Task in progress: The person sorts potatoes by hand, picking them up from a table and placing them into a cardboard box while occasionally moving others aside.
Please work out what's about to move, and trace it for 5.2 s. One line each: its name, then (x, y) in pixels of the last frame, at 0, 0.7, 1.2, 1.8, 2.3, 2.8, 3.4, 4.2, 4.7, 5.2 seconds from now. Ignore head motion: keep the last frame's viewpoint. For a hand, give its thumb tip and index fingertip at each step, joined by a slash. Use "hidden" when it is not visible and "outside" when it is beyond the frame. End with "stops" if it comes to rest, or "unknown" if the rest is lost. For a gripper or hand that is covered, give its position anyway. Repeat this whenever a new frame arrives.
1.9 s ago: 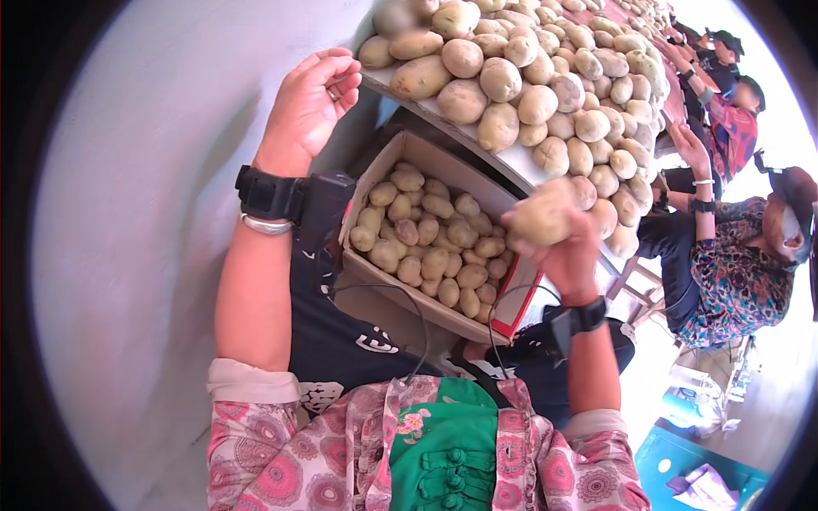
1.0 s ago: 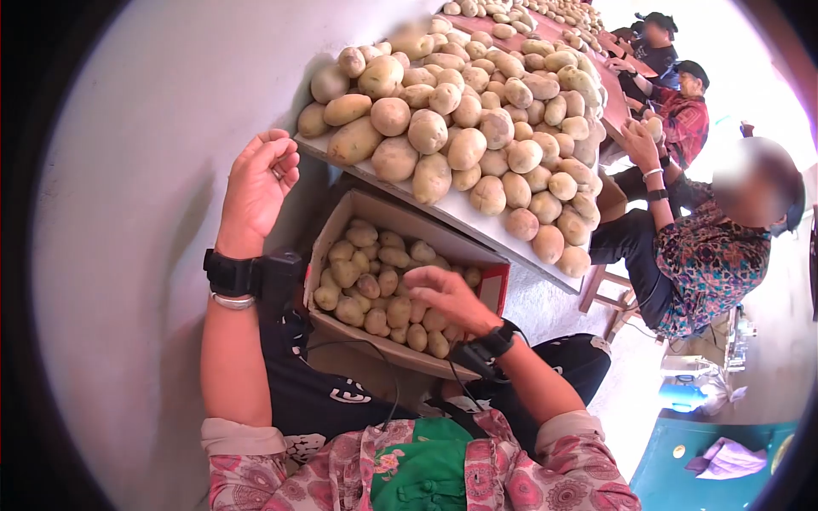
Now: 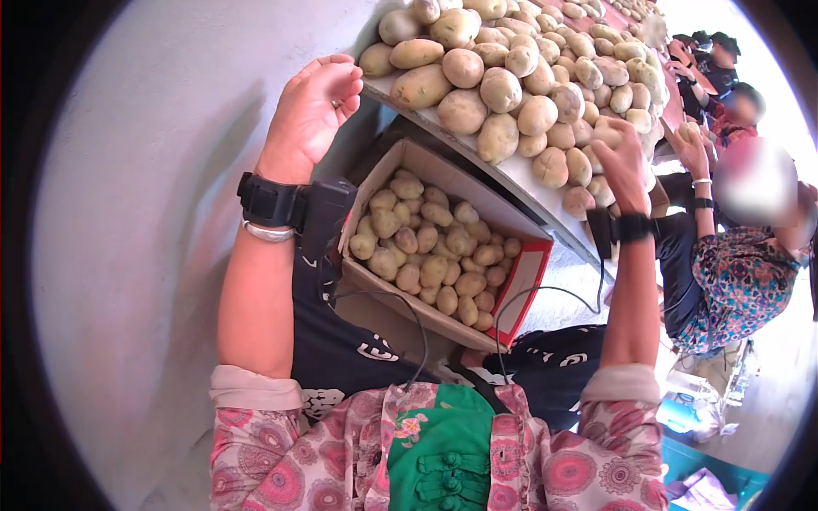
round pale potato: (605, 135) (433, 231) hidden hidden hidden hidden hidden hidden hidden hidden
left hand: (346, 64)/(347, 61) (350, 64)/(352, 61) (351, 65)/(352, 61) (346, 62)/(348, 58) (342, 60)/(345, 58) (351, 74)/(352, 69) (342, 62)/(345, 55) (440, 97)/(440, 91) (570, 142)/(573, 106) (586, 121)/(571, 82)
right hand: (597, 142)/(610, 124) (451, 217)/(434, 218) (429, 223)/(417, 219) (530, 59)/(548, 39) (535, 49)/(536, 37) (454, 283)/(450, 270) (445, 251)/(441, 237) (512, 300)/(500, 289) (526, 320)/(521, 314) (497, 321)/(490, 318)

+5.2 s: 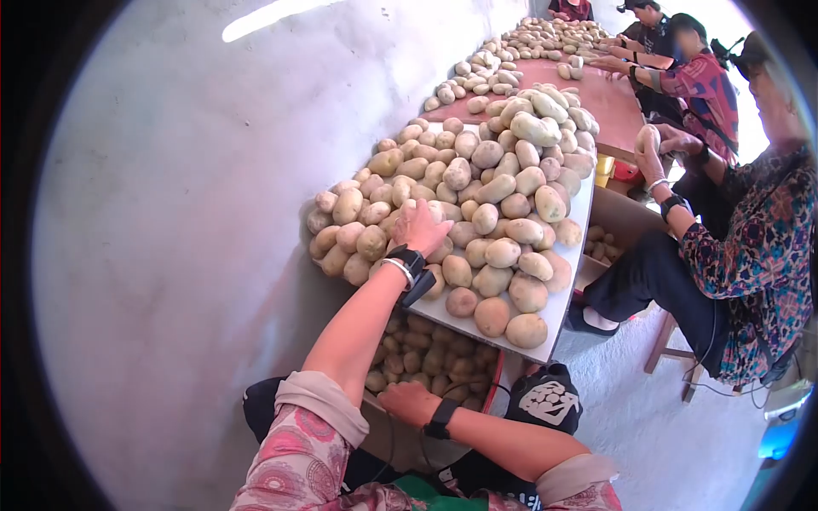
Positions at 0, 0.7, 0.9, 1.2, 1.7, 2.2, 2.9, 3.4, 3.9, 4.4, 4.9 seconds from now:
cardboard box with red side: (428, 364) (428, 364) (428, 364) (428, 364) (428, 364) (422, 367) (445, 379) stops
oval yellow-brown potato: (429, 212) (340, 322) (308, 352) (333, 352) (345, 368) (349, 368) (372, 375) (355, 353) (353, 376) (335, 372) (342, 391)
left hand: (447, 225)/(422, 202) (314, 306)/(348, 299) (289, 340)/(318, 342) (338, 343)/(340, 345) (353, 365)/(353, 364) (355, 365)/(348, 367) (381, 374)/(371, 374) (361, 355)/(356, 356) (347, 362)/(358, 356) (317, 357)/(340, 357) (323, 374)/(348, 374)
right hand: (390, 406)/(390, 404) (402, 379)/(402, 378) (414, 372)/(415, 370) (478, 390)/(484, 384) (497, 358)/(513, 361) (497, 383)/(504, 390) (527, 393)/(532, 391) (525, 384)/(527, 377) (408, 428)/(407, 417) (425, 377)/(425, 369) (449, 388)/(447, 379)

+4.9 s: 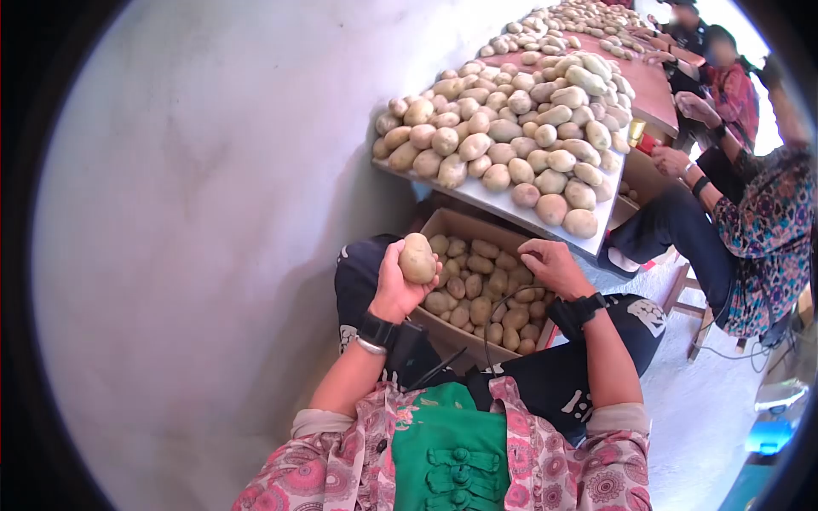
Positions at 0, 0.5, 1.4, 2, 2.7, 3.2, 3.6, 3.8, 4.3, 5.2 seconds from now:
oval yellow-brown potato: (417, 261) (422, 261) (438, 281) hidden hidden hidden hidden hidden hidden hidden
oval cream potato: (474, 146) (474, 146) (474, 146) (477, 144) (474, 146) (481, 293) hidden hidden hidden hidden
left hand: (400, 241)/(425, 244) (405, 240)/(431, 244) (431, 260)/(444, 266) (477, 145)/(470, 125) (488, 153)/(475, 133) (481, 298)/(477, 277) (413, 284)/(416, 282) (401, 288)/(406, 289) (407, 313)/(407, 299) (451, 153)/(440, 125)
right hand: (527, 256)/(523, 251) (533, 264)/(528, 259) (562, 201)/(548, 209) (604, 158)/(590, 171) (613, 152)/(598, 158) (629, 164)/(614, 168) (615, 158)/(598, 163) (611, 159)/(595, 164) (596, 151)/(579, 156) (582, 167)/(578, 165)

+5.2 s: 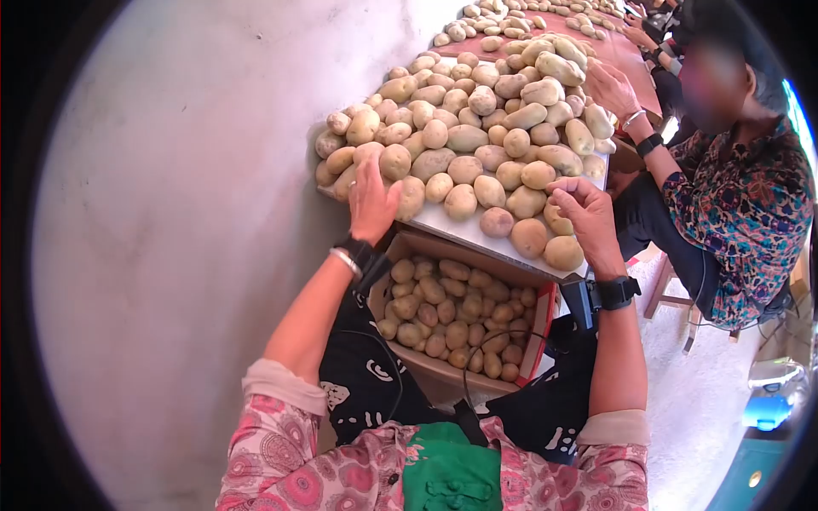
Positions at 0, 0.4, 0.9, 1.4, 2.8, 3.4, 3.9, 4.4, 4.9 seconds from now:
round speckled potato: (395, 161) (397, 157) (444, 312) hidden hidden hidden hidden hidden hidden
small pinkish potato: (496, 222) (496, 222) (496, 222) (496, 222) (436, 325) hidden hidden hidden hidden
oblong tan potato: (559, 189) (559, 189) (559, 189) (559, 189) (559, 189) (559, 189) (571, 194) (513, 236) hidden
left hand: (399, 184)/(383, 153) (413, 167)/(402, 141) (445, 311)/(450, 301) (490, 296)/(484, 274) (451, 392)/(455, 372) (449, 391)/(455, 370) (431, 374)/(425, 368) (400, 338)/(396, 328) (400, 331)/(381, 312)
right hand: (556, 191)/(551, 188) (551, 191)/(546, 191) (572, 192)/(564, 190) (561, 187)/(555, 186) (444, 340)/(437, 316) (484, 257)/(480, 245) (568, 204)/(575, 181) (514, 258)/(512, 230) (497, 256)/(495, 237)

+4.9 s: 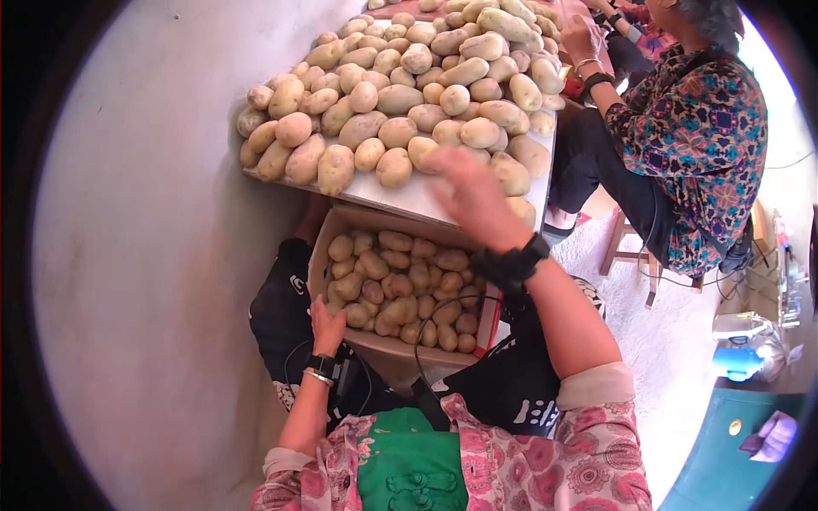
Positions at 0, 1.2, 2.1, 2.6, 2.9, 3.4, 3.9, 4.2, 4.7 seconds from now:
smooth pale oval potato: (479, 133) (448, 137) hidden hidden hidden hidden hidden hidden hidden
round yellow potato: (519, 212) (519, 212) (519, 212) (507, 206) (508, 213) (469, 261) (367, 252) (358, 234) (358, 234)
left hand: (344, 310)/(321, 293) (325, 308)/(312, 292) (329, 308)/(303, 291) (327, 307)/(302, 292) (327, 307)/(307, 291) stops
right hand: (435, 186)/(429, 166) (445, 161)/(439, 131) (402, 226)/(401, 220) (521, 197)/(524, 186) (516, 198)/(531, 195) (471, 262)/(476, 246) (387, 239)/(382, 209) (424, 182)/(418, 158) (469, 208)/(475, 174)

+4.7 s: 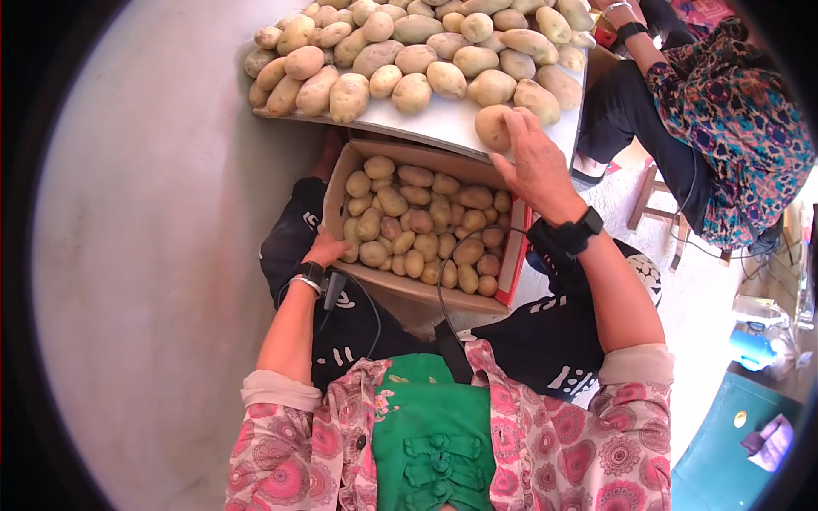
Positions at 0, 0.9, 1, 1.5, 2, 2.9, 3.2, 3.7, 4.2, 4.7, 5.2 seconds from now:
round orange-tan potato: (496, 128) (445, 174) (436, 183) (418, 191) (468, 244) hidden hidden hidden hidden hidden hidden
large oval yellow potato: (537, 101) (537, 101) (537, 101) (537, 101) (537, 101) (537, 101) (526, 93) (526, 102) (529, 136) (484, 208) hidden
left hand: (349, 244)/(330, 229) (455, 284)/(443, 246) (459, 298)/(452, 263) (463, 292)/(462, 261) (474, 342)/(511, 305) (354, 109)/(325, 81) (358, 104)/(342, 74) (359, 107)/(345, 77) (360, 109)/(346, 83) stops
right hand: (499, 156)/(508, 120) (465, 195)/(453, 153) (457, 205)/(444, 162) (447, 208)/(425, 170) (478, 237)/(459, 221) (569, 47)/(555, 55) (522, 83)/(525, 66) (527, 111)/(544, 85) (560, 112)/(528, 113) (486, 213)/(483, 191) (494, 157)/(491, 159)

